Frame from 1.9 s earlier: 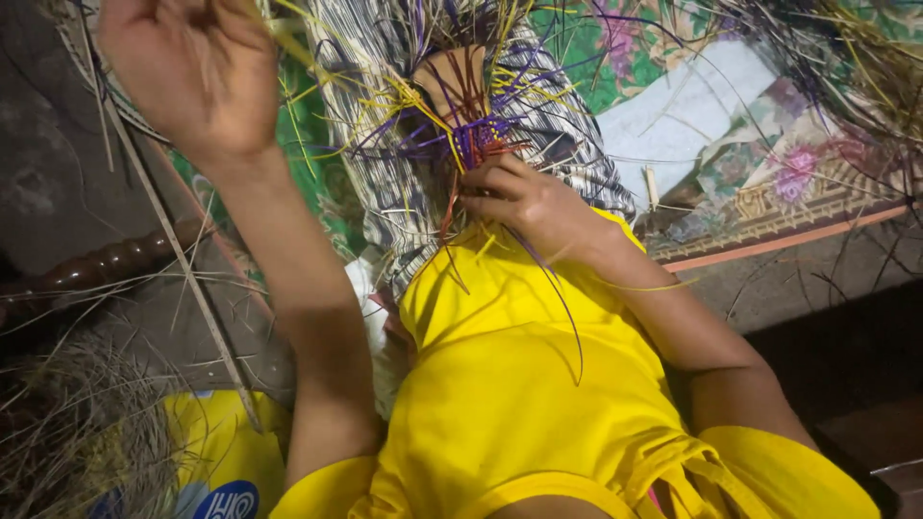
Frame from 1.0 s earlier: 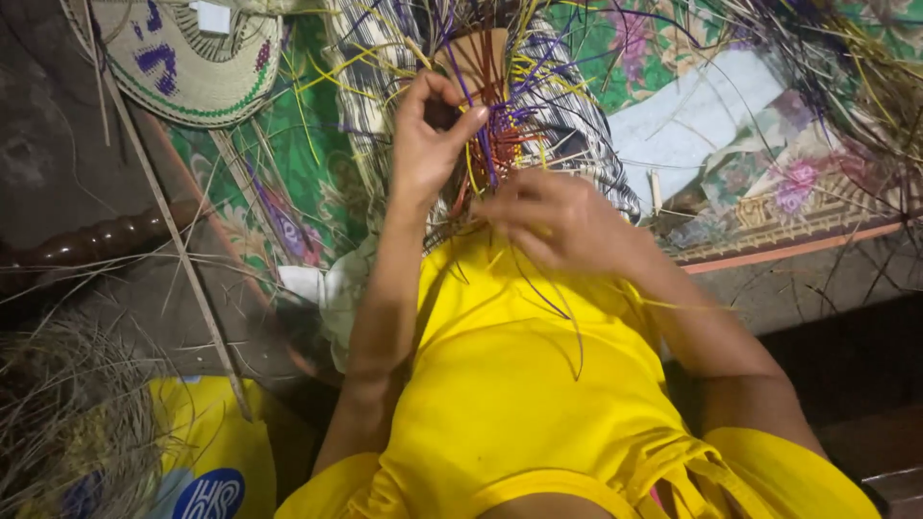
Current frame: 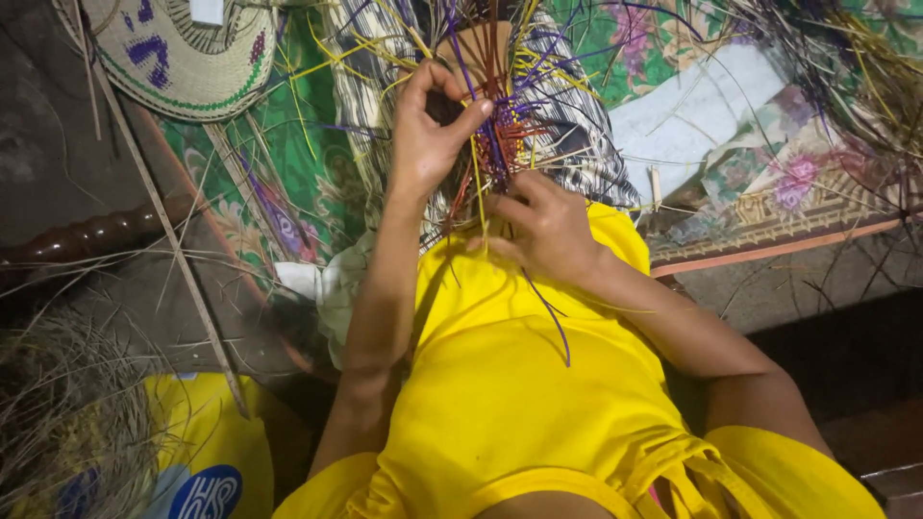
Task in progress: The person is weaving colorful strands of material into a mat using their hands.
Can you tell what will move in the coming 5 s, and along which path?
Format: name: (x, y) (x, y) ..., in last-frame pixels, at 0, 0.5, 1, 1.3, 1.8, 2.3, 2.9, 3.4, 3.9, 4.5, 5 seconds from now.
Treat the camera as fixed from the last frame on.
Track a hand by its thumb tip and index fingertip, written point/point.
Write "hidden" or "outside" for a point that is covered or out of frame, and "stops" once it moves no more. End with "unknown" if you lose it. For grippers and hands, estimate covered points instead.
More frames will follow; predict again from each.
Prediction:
colorful woven piece with loose strands on a tan form: (498, 118) (497, 117) (498, 118) (497, 118) (503, 124) (501, 131) (497, 126) (488, 128) (487, 127) (481, 127) (491, 123)
left hand: (486, 108)/(458, 94) (484, 107)/(456, 94) (487, 107)/(457, 95) (486, 106)/(457, 94) (492, 114)/(466, 105) (492, 122)/(443, 81) (485, 116)/(438, 76) (481, 120)/(436, 72) (474, 118)/(441, 76) (474, 117)/(454, 90) (472, 129)/(474, 97)
right hand: (481, 233)/(492, 204) (524, 215)/(512, 193) (502, 201)/(500, 194) (490, 200)/(494, 181) (507, 203)/(502, 184) (506, 246)/(507, 232) (547, 212)/(503, 187) (502, 116)/(499, 94) (511, 114)/(517, 93) (509, 147)/(489, 128) (504, 107)/(498, 68)

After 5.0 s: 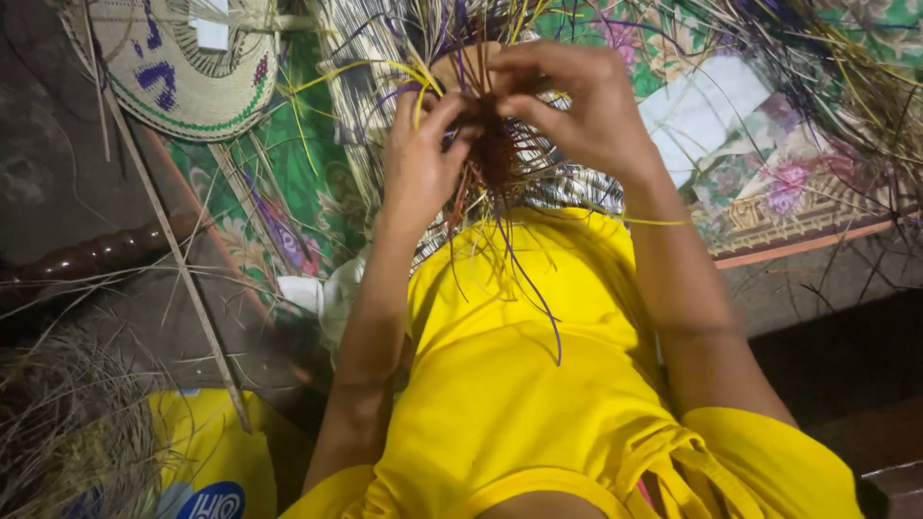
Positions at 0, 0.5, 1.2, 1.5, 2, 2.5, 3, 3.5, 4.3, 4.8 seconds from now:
left hand: (469, 134)/(470, 103) (473, 120)/(471, 101) (477, 124)/(475, 103) (476, 121)/(472, 111) (478, 118)/(468, 113) (478, 114)/(470, 116) (477, 114)/(462, 113) (476, 118)/(466, 116) (486, 125)/(478, 114) (479, 126)/(479, 117)
right hand: (497, 109)/(491, 72) (501, 115)/(494, 105) (506, 163)/(500, 157) (504, 172)/(494, 164) (510, 147)/(501, 144) (504, 152)/(490, 130) (501, 146)/(504, 99) (500, 118)/(500, 117) (488, 90)/(484, 52) (490, 120)/(488, 100)

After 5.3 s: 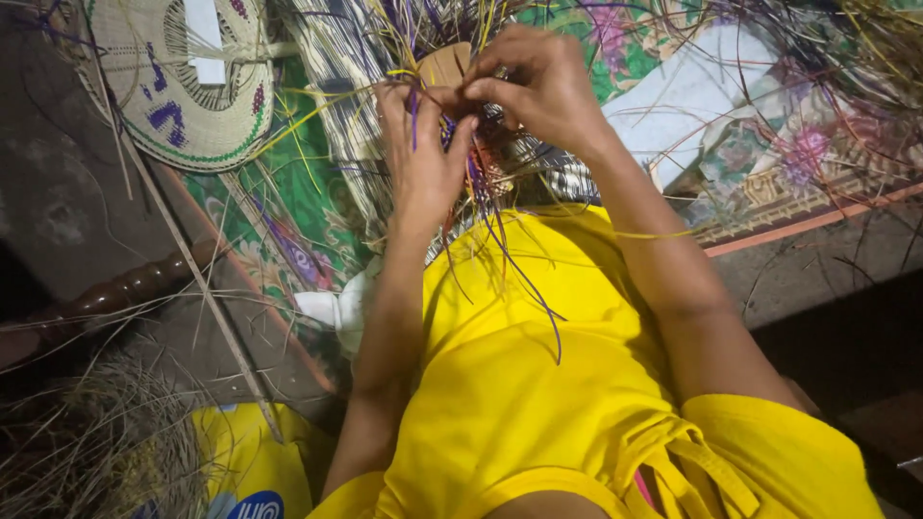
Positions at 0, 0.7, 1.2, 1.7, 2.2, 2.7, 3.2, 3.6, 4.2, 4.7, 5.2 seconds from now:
colorful woven piece with loose strands on a tan form: (473, 136) (475, 132) (475, 137) (476, 137) (477, 137) (465, 139) (493, 177) (477, 173) (459, 154) (468, 136) (452, 144)
left hand: (470, 123)/(455, 110) (462, 118)/(459, 111) (468, 116)/(466, 108) (468, 117)/(467, 109) (474, 128)/(456, 96) (470, 117)/(453, 112) (515, 167)/(451, 132) (503, 170)/(438, 137) (503, 155)/(403, 126) (500, 145)/(430, 125) (501, 142)/(433, 146)
right hand: (470, 87)/(469, 75) (493, 126)/(495, 94) (484, 124)/(478, 105) (482, 114)/(478, 102) (472, 86)/(474, 70) (507, 172)/(494, 166) (534, 217)/(514, 171) (595, 233)/(579, 185) (487, 174)/(445, 148) (440, 60)/(432, 53) (420, 126)/(399, 91)

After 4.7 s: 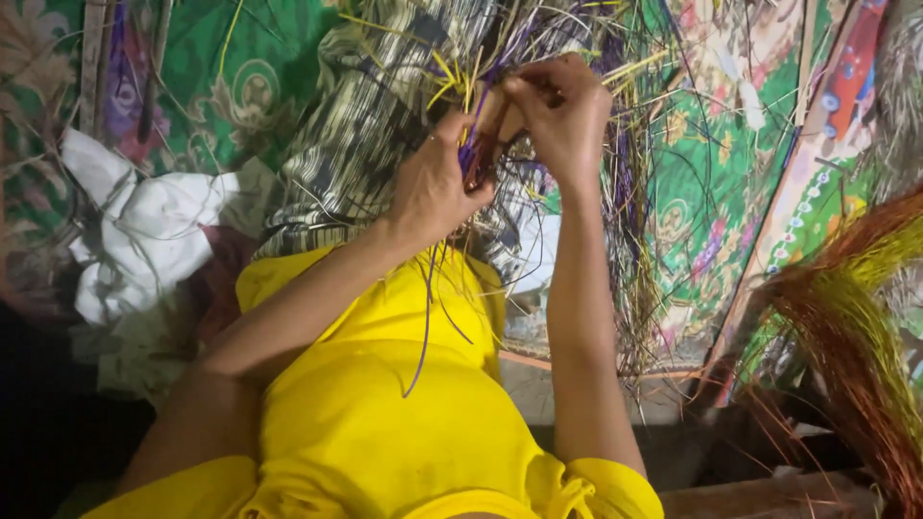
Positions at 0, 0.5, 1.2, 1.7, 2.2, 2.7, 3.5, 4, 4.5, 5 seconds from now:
left hand: (481, 176)/(468, 119) (491, 177)/(463, 138) (500, 184)/(469, 141) (498, 180)/(474, 131) (495, 177)/(466, 119) (494, 182)/(456, 136) (500, 178)/(516, 154) (490, 175)/(496, 151) (486, 173)/(493, 153) (482, 170)/(488, 166)
right hand: (513, 85)/(517, 77) (471, 115)/(493, 79) (461, 142)/(474, 95) (488, 127)/(473, 80) (461, 118)/(487, 115) (495, 83)/(509, 87) (509, 54)/(511, 85) (505, 180)/(503, 169) (484, 183)/(488, 169) (500, 168)/(504, 157)

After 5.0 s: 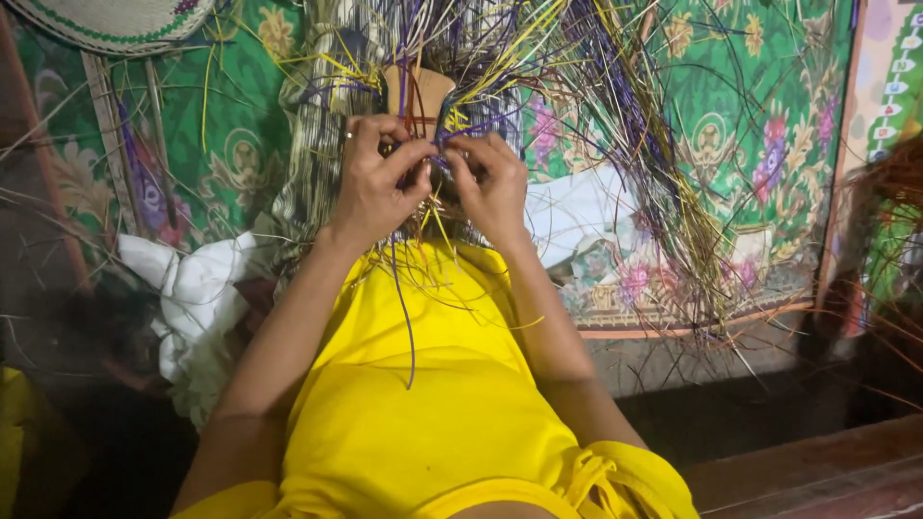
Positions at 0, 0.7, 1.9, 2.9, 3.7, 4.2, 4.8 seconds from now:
colorful woven piece with loose strands on a tan form: (423, 153) (421, 155) (423, 155) (424, 153) (436, 155) (447, 184) (462, 186)
left hand: (427, 163)/(431, 157) (430, 166)/(425, 144) (438, 170)/(436, 150) (438, 168)/(440, 135) (444, 174)/(449, 136) (463, 201)/(466, 201) (442, 173)/(437, 174)
right hand: (447, 154)/(447, 143) (462, 155)/(459, 152) (452, 160)/(451, 163) unknown

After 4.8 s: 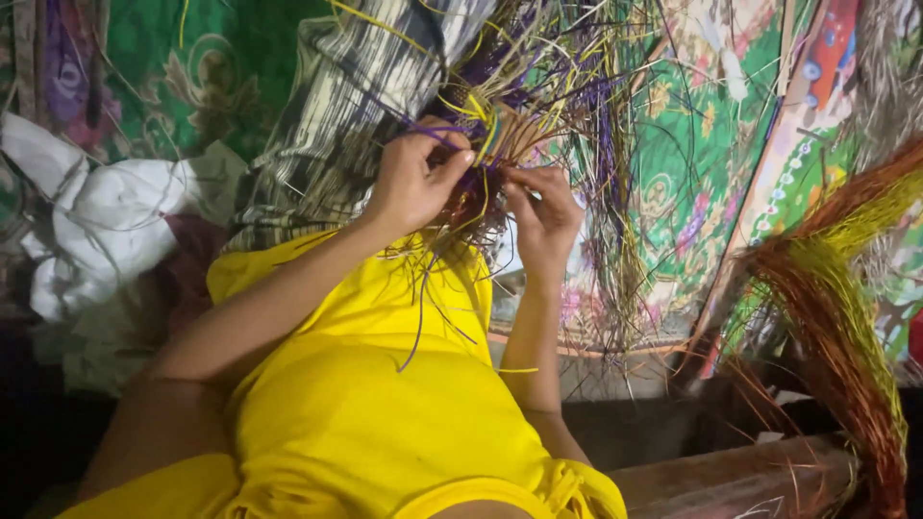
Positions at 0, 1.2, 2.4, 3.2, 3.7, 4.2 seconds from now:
colorful woven piece with loose strands on a tan form: (482, 176) (473, 167) (476, 169) (474, 172) (471, 170) (476, 158)
left hand: (470, 158)/(466, 158) (444, 141)/(448, 135) (462, 146)/(474, 142) (476, 142)/(464, 136) (463, 137)/(460, 142) (460, 135)/(462, 144)
right hand: (512, 181)/(510, 171) (493, 165)/(499, 151) (482, 162)/(490, 150) (477, 184)/(494, 165) (488, 183)/(503, 148) (499, 166)/(498, 158)

